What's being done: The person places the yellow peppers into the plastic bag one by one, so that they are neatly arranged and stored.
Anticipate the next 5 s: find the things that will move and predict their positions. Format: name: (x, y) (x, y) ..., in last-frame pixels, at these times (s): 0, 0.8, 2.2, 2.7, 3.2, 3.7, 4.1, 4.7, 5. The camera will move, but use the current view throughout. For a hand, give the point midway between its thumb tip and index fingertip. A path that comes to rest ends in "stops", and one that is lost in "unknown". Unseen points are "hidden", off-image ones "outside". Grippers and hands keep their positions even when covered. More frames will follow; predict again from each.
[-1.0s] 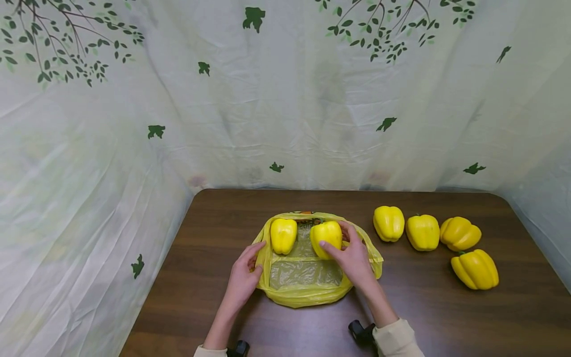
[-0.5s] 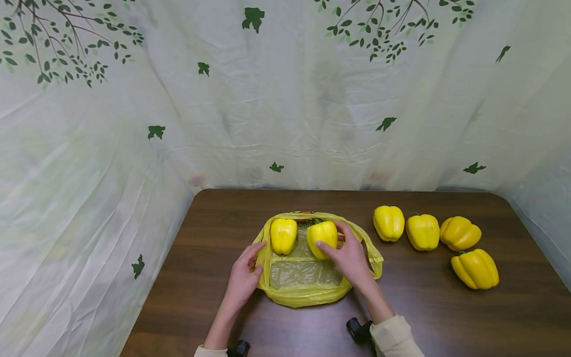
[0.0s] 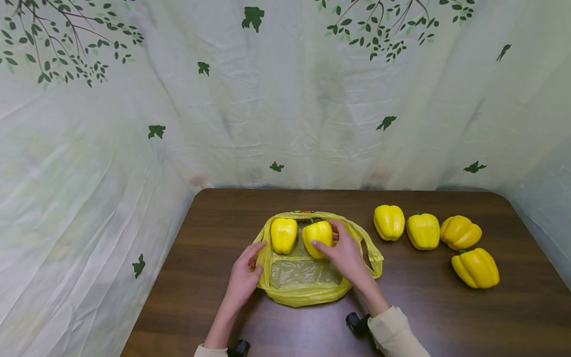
right hand: (312, 231) (308, 229) (310, 230) (318, 232) (331, 233) (342, 236) (352, 239) (363, 240) (370, 241)

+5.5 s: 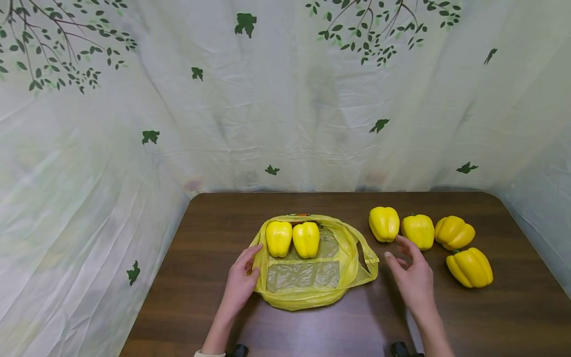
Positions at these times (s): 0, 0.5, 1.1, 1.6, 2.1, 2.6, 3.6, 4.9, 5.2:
right hand: (383, 242) (400, 241) (420, 244) (431, 247) (443, 251) (454, 253) (465, 259) stops

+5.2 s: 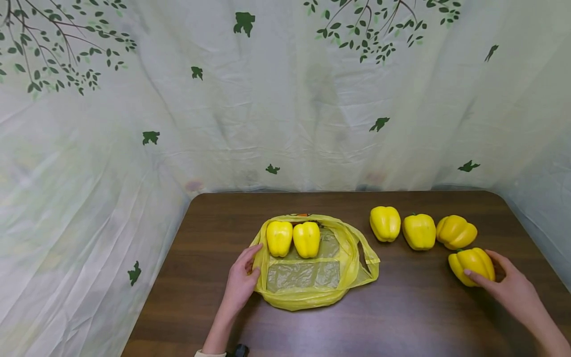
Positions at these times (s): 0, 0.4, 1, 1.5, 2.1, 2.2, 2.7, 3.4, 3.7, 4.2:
yellow bell pepper: (472, 268) (472, 268) (468, 270) (459, 269) (444, 266) (441, 266) (427, 261) (407, 254) (399, 253) (389, 251)
right hand: (471, 258) (471, 258) (468, 260) (460, 262) (445, 261) (442, 260) (425, 254) (405, 249) (398, 248) (386, 247)

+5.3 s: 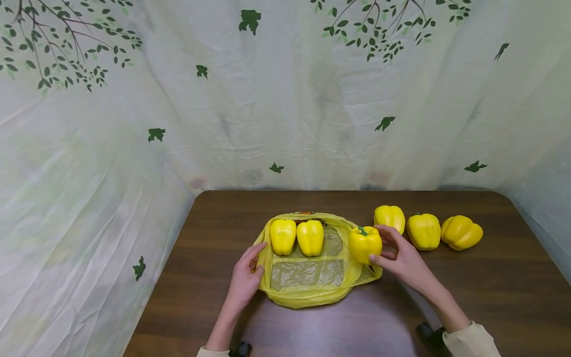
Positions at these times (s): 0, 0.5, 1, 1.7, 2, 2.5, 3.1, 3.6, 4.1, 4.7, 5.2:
yellow bell pepper: (365, 245) (357, 242) (346, 239) (339, 236) stops
right hand: (362, 240) (354, 236) (342, 234) (334, 231) (333, 232) (331, 232) (327, 234) (327, 235) (326, 234) (332, 236) (343, 239)

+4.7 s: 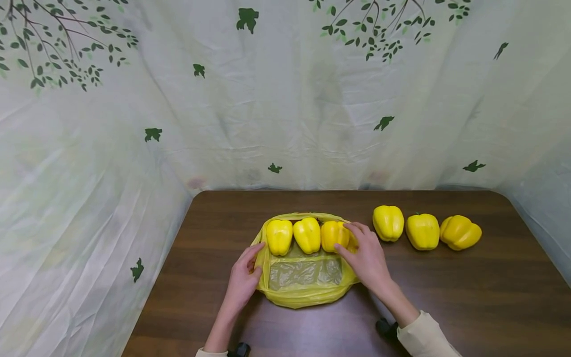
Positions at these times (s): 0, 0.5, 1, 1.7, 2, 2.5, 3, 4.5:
right hand: (331, 236) (342, 240) (354, 243) (374, 247) (383, 246) (405, 244) (426, 244) (459, 227)

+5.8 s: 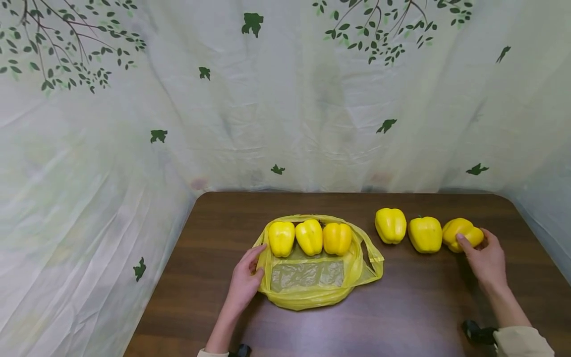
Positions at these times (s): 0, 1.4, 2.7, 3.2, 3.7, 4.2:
yellow bell pepper: (463, 235) (469, 235) (426, 230) (403, 236) (380, 241) (359, 248)
right hand: (464, 232) (471, 236) (428, 233) (407, 234) (383, 238) (359, 243)

